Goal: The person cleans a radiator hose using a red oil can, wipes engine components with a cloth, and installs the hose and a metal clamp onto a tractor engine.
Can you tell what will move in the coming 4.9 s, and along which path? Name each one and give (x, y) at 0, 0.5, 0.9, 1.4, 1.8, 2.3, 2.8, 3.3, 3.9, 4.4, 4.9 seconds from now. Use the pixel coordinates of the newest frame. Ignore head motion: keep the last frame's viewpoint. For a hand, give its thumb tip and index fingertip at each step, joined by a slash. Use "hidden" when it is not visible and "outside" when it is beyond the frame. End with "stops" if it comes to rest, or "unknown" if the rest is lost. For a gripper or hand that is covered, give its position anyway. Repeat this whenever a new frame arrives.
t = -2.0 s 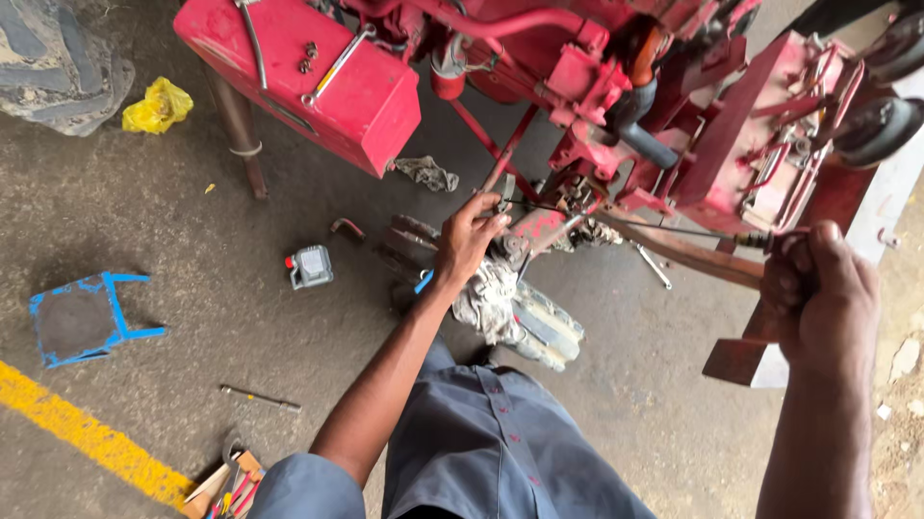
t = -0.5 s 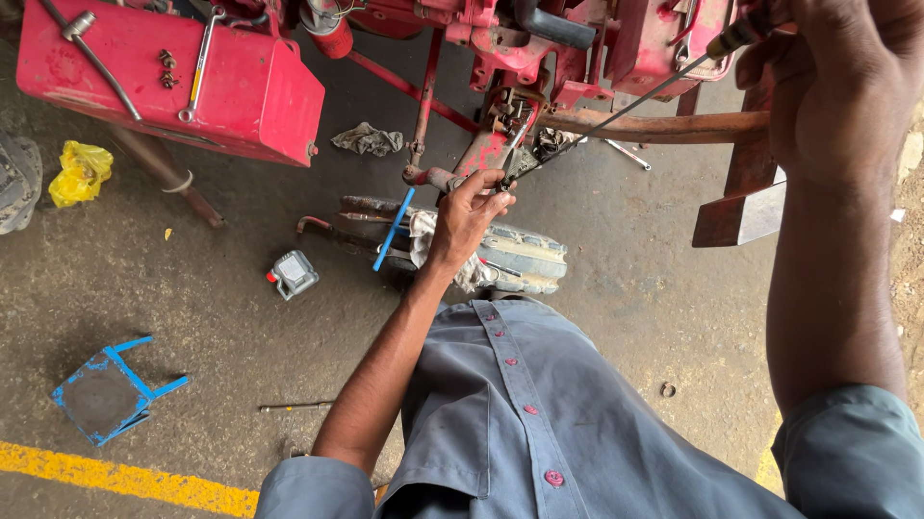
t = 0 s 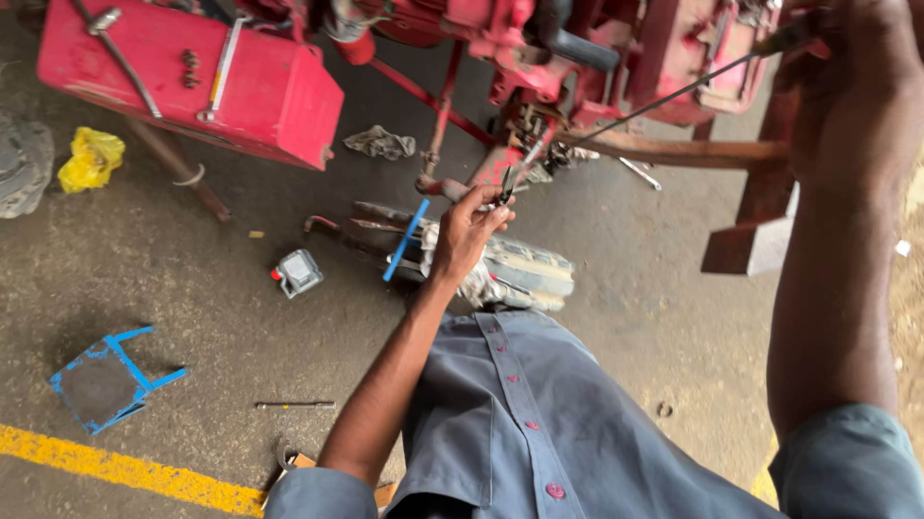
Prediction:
metal hose clamp: (507, 187) (352, 161) (291, 77) (284, 74) (274, 68) (282, 76) (287, 70) (344, 131) (652, 279) (695, 175) (634, 56)
long red-handled screwdriver: (693, 87) (444, 55) (323, 16) (291, 8) (321, 13) hidden hidden hidden hidden hidden hidden
left hand: (503, 208)/(505, 195) (354, 174)/(358, 164) (285, 90)/(294, 83) (277, 84)/(287, 79) (271, 82)/(279, 75) (278, 91)/(285, 85) (269, 78)/(277, 72) (332, 137)/(339, 138) (626, 274)/(636, 262) (593, 225)/(600, 219) (569, 52)/(538, 30)
right hand: (868, 3)/(833, 29) (456, 55)/(453, 53) (322, 30)/(326, 19) (302, 11)/(300, 16) outside (318, 9)/(318, 9) (346, 50)/(347, 50) (465, 239)/(476, 240) (644, 299)/(663, 253) (734, 171)/(693, 163) (626, 65)/(642, 41)

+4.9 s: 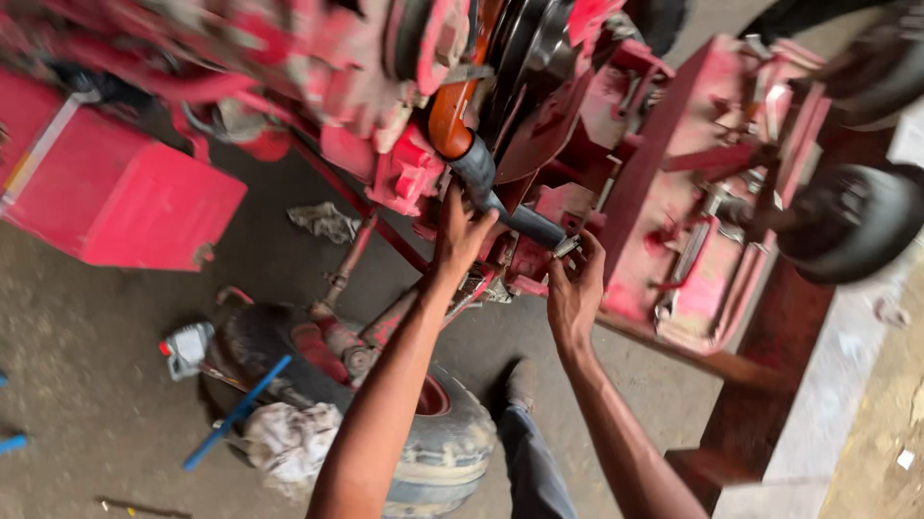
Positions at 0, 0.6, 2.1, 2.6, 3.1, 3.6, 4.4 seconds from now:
metal hose clamp: (567, 245) (544, 232) (489, 210) (484, 205) (486, 203) (488, 181) (472, 159)
left hand: (497, 211)/(467, 174) (499, 211)/(479, 182) (487, 219)/(475, 188) (486, 213)/(470, 176) (486, 209)/(470, 175) (500, 193)/(484, 163) (472, 175)/(467, 155)
right hand: (554, 255)/(581, 228) (538, 245)/(554, 213) (507, 212)/(499, 216) (504, 214)/(497, 221) (502, 206)/(493, 221) (514, 231)/(515, 221) (475, 159)/(491, 139)

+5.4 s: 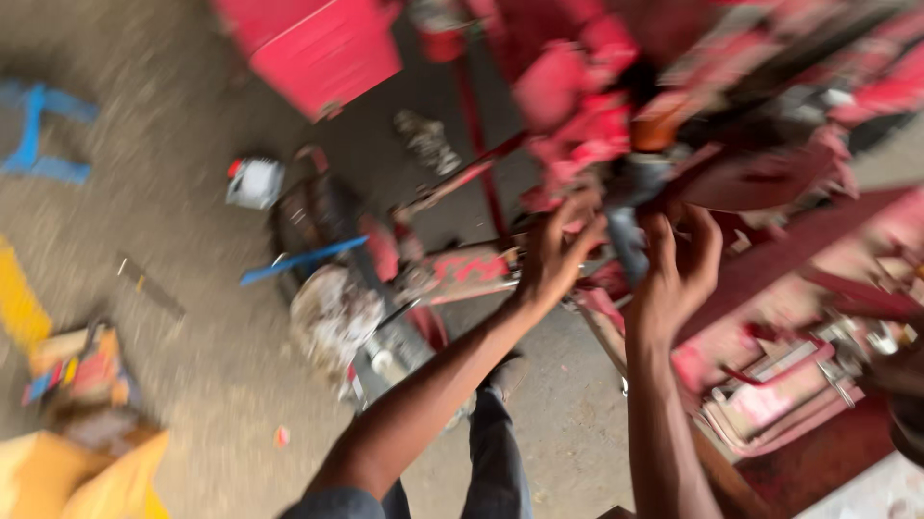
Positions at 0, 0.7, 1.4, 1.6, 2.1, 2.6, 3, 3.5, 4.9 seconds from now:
white cloth rag: (339, 310) (346, 340) (16, 315) (56, 223) outside outside stops
left hand: (600, 224)/(597, 201) (303, 321)/(317, 326) outside/(26, 269) (28, 238)/(69, 208) outside unknown
right hand: (661, 224)/(669, 213) (371, 321)/(371, 302) (56, 402)/outside (45, 336)/(36, 281) outside outside/(342, 8) (211, 132)/(236, 134) outside outside

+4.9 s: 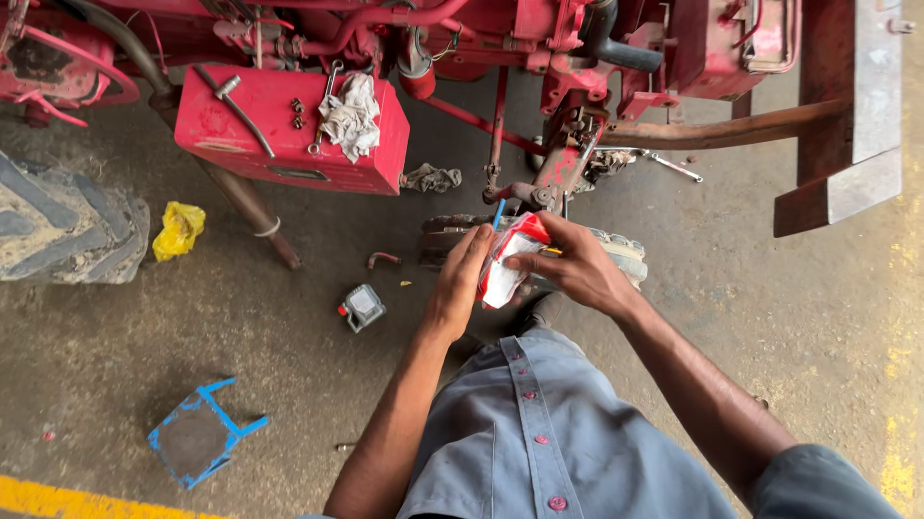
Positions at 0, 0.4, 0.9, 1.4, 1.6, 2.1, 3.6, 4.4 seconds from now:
red and white plastic packet: (511, 259) (552, 243) (541, 253) (493, 255) (513, 260) (516, 311) (508, 358) (502, 370)
left hand: (482, 224)/(509, 239) (523, 284)/(528, 254) (520, 294)/(525, 268) (488, 275)/(484, 265) (496, 283)/(500, 274) (509, 307)/(512, 303) (503, 314)/(505, 329) (506, 334)/(509, 344)
right hand: (512, 259)/(507, 231) (563, 227)/(564, 222) (564, 227)/(553, 222) (541, 252)/(551, 241) (514, 286)/(523, 262) (532, 292)/(527, 270) (527, 358)/(527, 346) (536, 376)/(538, 361)

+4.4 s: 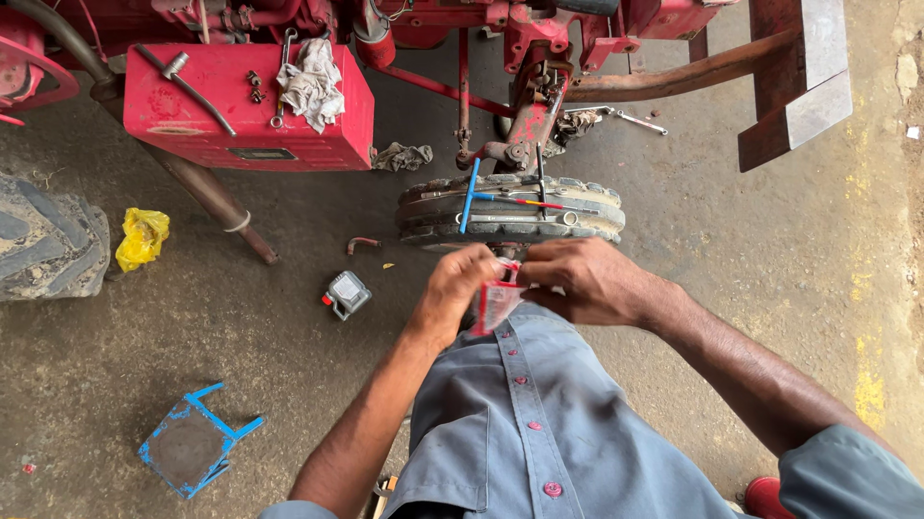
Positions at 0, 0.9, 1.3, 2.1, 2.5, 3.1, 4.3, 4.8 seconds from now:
red and white plastic packet: (495, 298) (542, 195) (590, 113) (563, 57) (564, 39) (548, 50) (582, 59) (623, 71)
left hand: (496, 265)/(500, 276) (524, 167)/(530, 159) (576, 93)/(582, 92) (553, 24)/(541, 19) outside (563, 18)/(551, 6) (585, 15)/(592, 29) (628, 24)/(637, 38)
right hand: (530, 298)/(530, 282) (584, 92)/(581, 78) outside (593, 6)/outside (582, 28)/(587, 6) (585, 23)/(591, 6) (595, 10)/outside (631, 13)/outside

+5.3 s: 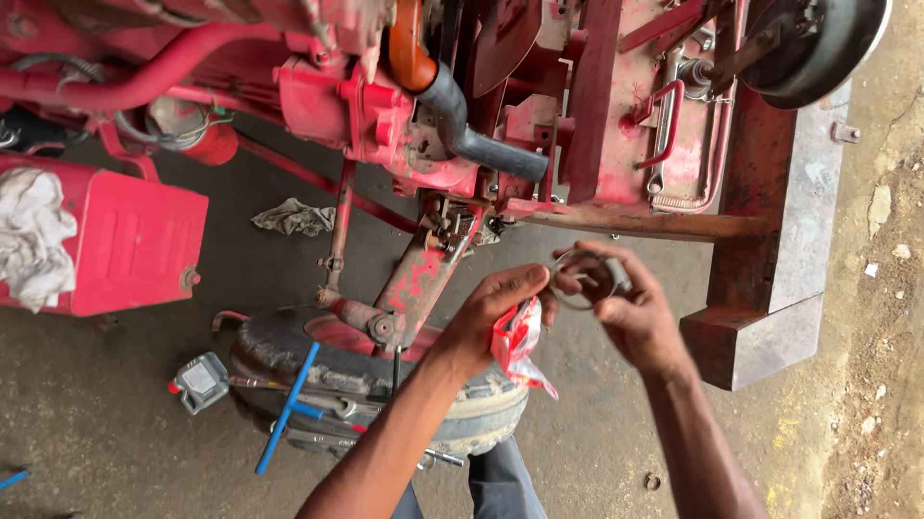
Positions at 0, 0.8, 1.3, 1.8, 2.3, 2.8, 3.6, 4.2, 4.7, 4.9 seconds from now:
metal hose clamp: (580, 280) outside outside outside outside outside outside (518, 159) (538, 137) (495, 121)
red and white plastic packet: (518, 343) outside outside outside outside outside outside (445, 360) (525, 240) (508, 224)
left hand: (538, 271)/(568, 290) (330, 453)/(372, 457) outside outside outside outside (143, 473)/(170, 400) (444, 310)/(457, 300) (525, 196)/(534, 191) (500, 183)/(501, 172)
right hand: (604, 312)/(583, 248) (442, 378)/(386, 365) (156, 383)/(146, 405) (31, 429)/(20, 464) outside outside (220, 431)/(236, 373) (534, 177)/(537, 150) (524, 160)/(541, 145) (502, 165)/(502, 136)

